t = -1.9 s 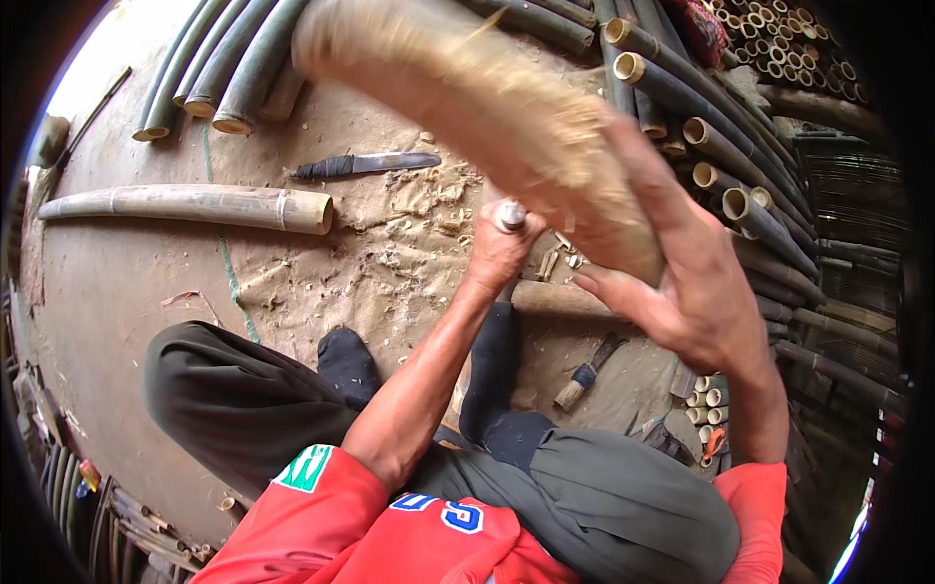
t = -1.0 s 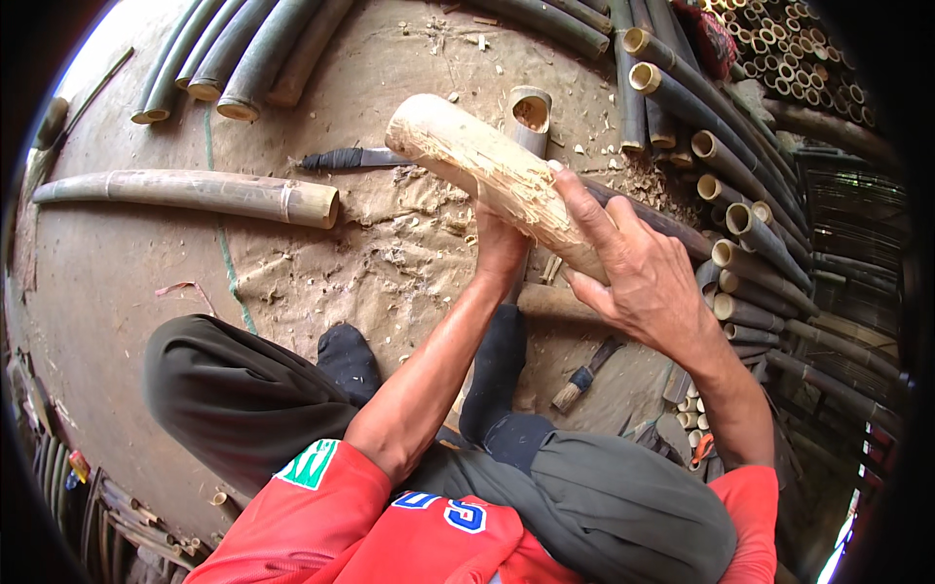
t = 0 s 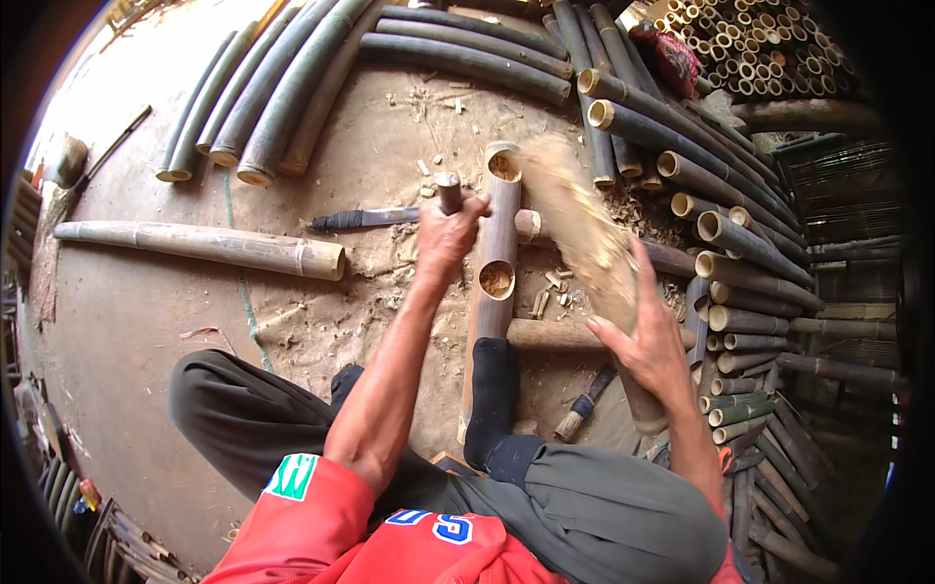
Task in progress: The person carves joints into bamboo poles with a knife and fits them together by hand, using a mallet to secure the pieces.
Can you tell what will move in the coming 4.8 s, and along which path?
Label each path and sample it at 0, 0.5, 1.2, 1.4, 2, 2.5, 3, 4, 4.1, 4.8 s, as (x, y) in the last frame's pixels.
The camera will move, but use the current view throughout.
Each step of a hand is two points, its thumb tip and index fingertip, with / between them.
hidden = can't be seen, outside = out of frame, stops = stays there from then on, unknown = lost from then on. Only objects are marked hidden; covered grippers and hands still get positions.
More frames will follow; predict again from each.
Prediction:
wooden club mallet: (602, 270) (651, 405) (666, 393) (666, 393) (666, 393) (666, 393) (666, 393) (666, 393) (666, 393) hidden
metal chisel: (449, 194) (431, 235) (352, 309) stops
bamboo frame with carved holes: (592, 292) (592, 292) (616, 286) (620, 282) (623, 305) (732, 204) (663, 188) hidden hidden (847, 101)
left hand: (487, 200)/(483, 209) (427, 239)/(423, 234) (481, 333)/(444, 312) (496, 344)/(459, 321) (457, 339)/(428, 291) (531, 212)/(519, 184) (625, 151)/(582, 125) unknown
right hand: (598, 322)/(633, 235) (618, 441)/(658, 423) (629, 323)/(651, 314) (593, 293)/(620, 280) (587, 315)/(616, 296) (687, 188)/(729, 182) (635, 217)/(675, 190) (816, 527)/(877, 431) unknown

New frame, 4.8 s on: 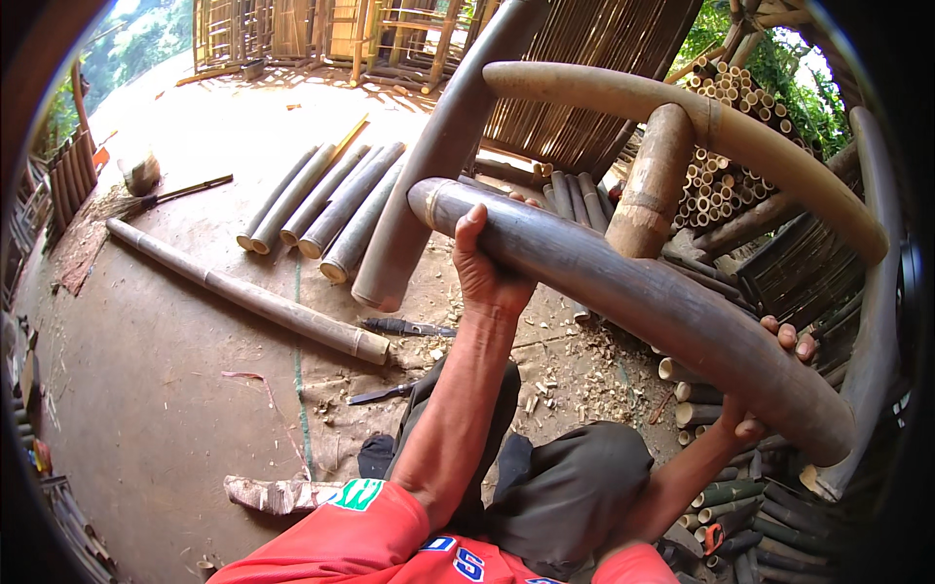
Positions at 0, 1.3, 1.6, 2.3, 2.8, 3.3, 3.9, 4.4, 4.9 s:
bamboo frame with carved holes: (643, 212) (553, 304) (519, 280) (191, 398) (137, 488) (154, 491) (136, 446) (128, 412) (130, 401)
left hand: (474, 209)/(510, 191) (462, 214)/(472, 197) (444, 210)/(448, 203) (85, 442)/(91, 413) unknown
right hand: (737, 445)/(805, 348) (702, 411)/(678, 376) (705, 393)/(670, 354) (541, 258)/(467, 218) (211, 273)/(182, 288) (165, 360)/(161, 378) (117, 419)/(86, 388) (113, 371)/(85, 349) (117, 368)/(88, 333)

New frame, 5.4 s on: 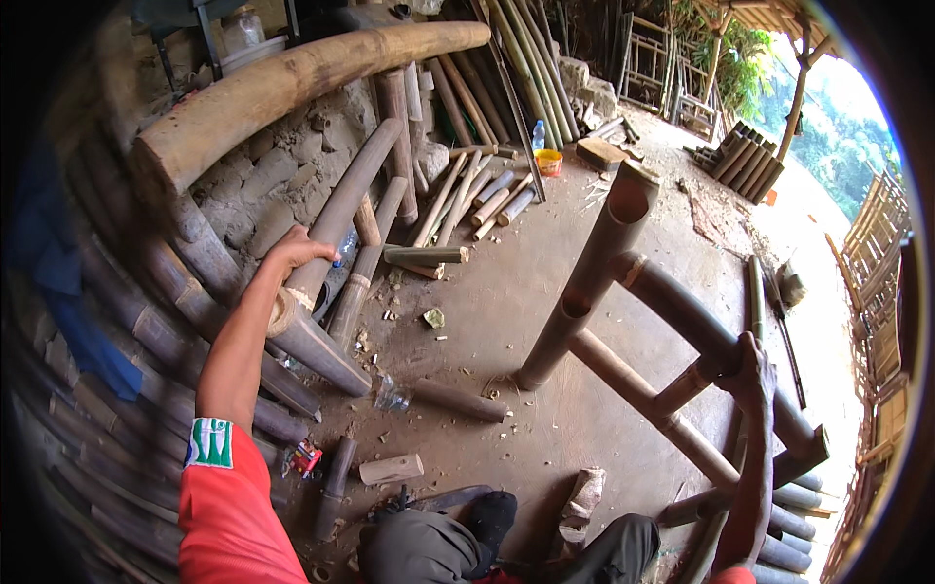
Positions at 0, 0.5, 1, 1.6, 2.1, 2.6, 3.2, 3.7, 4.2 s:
bamboo frame with carved holes: (682, 388) (673, 394) (672, 401) (674, 409) (666, 408) (660, 403) (664, 402) (667, 394) (700, 299)
bamboo frame with two crossbars: (364, 220) (382, 243) (439, 267) (495, 294) (465, 296) (331, 349) (230, 503) (238, 508) (250, 517)
left hand: (333, 257)/(309, 236) (341, 269)/(326, 240) (359, 320)/(356, 273) (445, 316)/(435, 260) (474, 276)/(462, 231) (317, 318)/(293, 251) (189, 510)/(149, 438) (211, 527)/(167, 478) (224, 543)/(185, 486)
right hand: (720, 383)/(740, 343) (710, 392)/(732, 353) (713, 396)/(732, 361) (708, 411)/(727, 366) (715, 399)/(728, 363) (712, 380)/(725, 341) (716, 381)/(728, 341) (720, 374)/(727, 331) (766, 276)/(762, 221)

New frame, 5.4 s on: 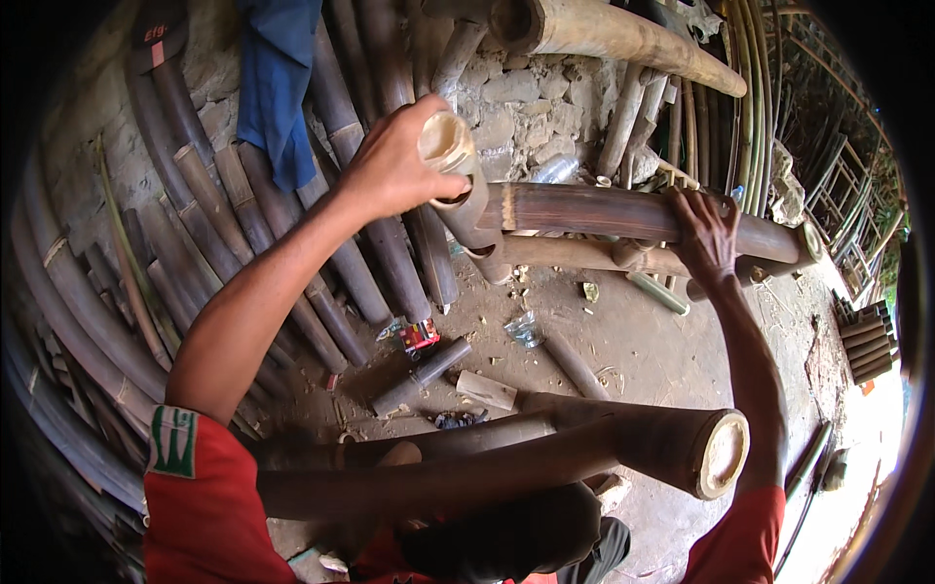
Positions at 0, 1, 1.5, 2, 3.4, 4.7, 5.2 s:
bamboo frame with carved holes: (631, 241) (538, 156) (544, 160) (527, 147) (545, 170) hidden hidden
bamboo frame with two crossbars: (402, 460) (402, 460) (402, 460) (402, 460) (437, 445) hidden hidden
left hand: (462, 186)/(451, 118) (462, 125)/(420, 114) (487, 96)/(455, 83) (449, 82)/(422, 74) (439, 498)/(467, 437) unknown
right hand: (675, 230)/(673, 190) (661, 274)/(652, 270) (667, 520)/(667, 516) (621, 568)/(617, 568) outside unknown

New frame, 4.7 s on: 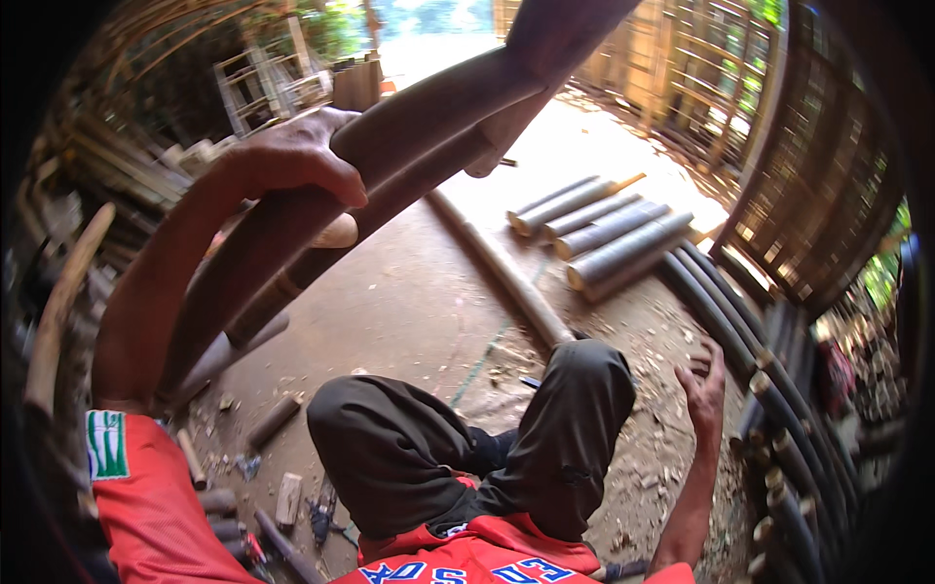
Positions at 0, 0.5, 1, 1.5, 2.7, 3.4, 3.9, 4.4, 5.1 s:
metal chisel: (530, 384) (530, 384) (530, 384) (530, 384) (530, 384) (628, 313) (582, 310) (329, 304) (353, 314)
knife with black wrapped handle: hidden (597, 362) (597, 362) (597, 362) (597, 362) (600, 368) (535, 366) (326, 276) (337, 284)
bamboo frame with two crossbars: (343, 223) (599, 275) (697, 395) (711, 386) (722, 399) (725, 398) (727, 396) (708, 367) (587, 403)
left hand: (363, 199)/(374, 148) (678, 288)/(691, 235) (756, 429)/(772, 412) (751, 414)/(768, 396) (472, 413)/(481, 392) (572, 348)/(579, 338) (494, 350)/(495, 340) (326, 317)/(323, 317) (339, 329)/(334, 323)
right hand: (680, 368)/(704, 339) (754, 401)/(807, 369) (738, 522)/(760, 523) (699, 496)/(712, 500) (718, 372)/(723, 373) (717, 372)/(722, 372) (713, 377)/(721, 380) (684, 349)/(695, 351) (576, 388)/(578, 393)

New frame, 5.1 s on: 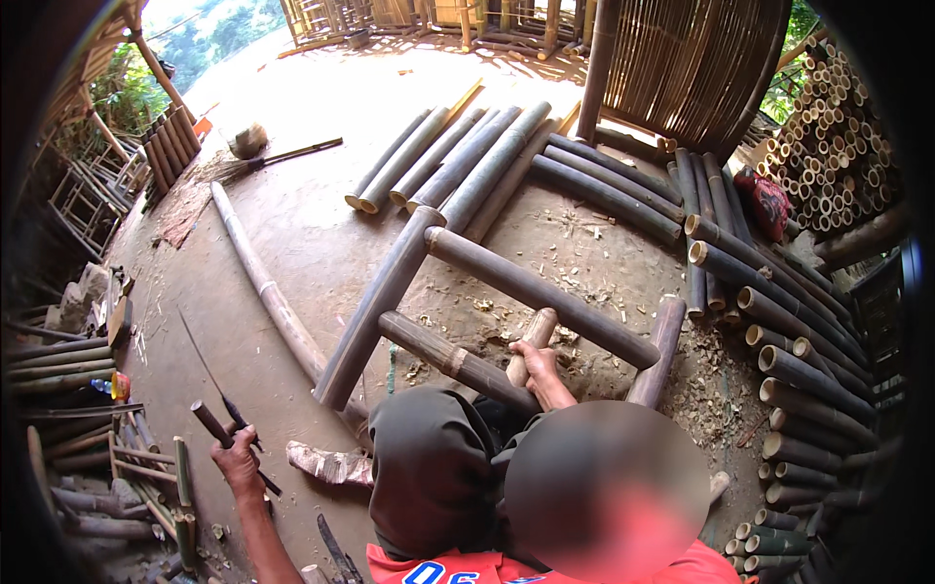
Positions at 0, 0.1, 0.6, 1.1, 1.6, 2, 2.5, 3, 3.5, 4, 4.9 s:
metal chisel: (231, 442) (250, 428) (265, 438) (377, 354) (510, 339) (589, 337) (668, 421) stops
knife with black wrapped handle: (219, 387) (238, 373) (255, 388) (366, 309) (678, 379) (691, 406) stops
bamboo frame with two crossbars: (530, 345) (529, 338) (520, 323) (526, 308) (510, 305) stops
long pale bamboo pole: (273, 302) (273, 302) (273, 302) (273, 302) (273, 302) (273, 302) (273, 302) (273, 302) (273, 302) (281, 332) (264, 313)
left hand: (248, 427)/(243, 421) (270, 416)/(264, 412) (289, 430)/(286, 429) (399, 378)/(393, 379) (518, 346)/(521, 351) (592, 348)/(597, 340) (365, 369)/(335, 338) (349, 344)/(328, 319) (387, 384)/(386, 378) (370, 440)/(369, 412) (390, 378)/(387, 381)
right hand: (511, 343)/(516, 345) (508, 341)/(514, 343) (499, 312)/(507, 319) (497, 319)/(500, 316) (658, 385)/(663, 386) (564, 376)/(579, 356) (658, 433)/(659, 436) (608, 454)/(610, 457) (655, 450)/(654, 454) (595, 441)/(608, 424) (573, 452)/(590, 439)

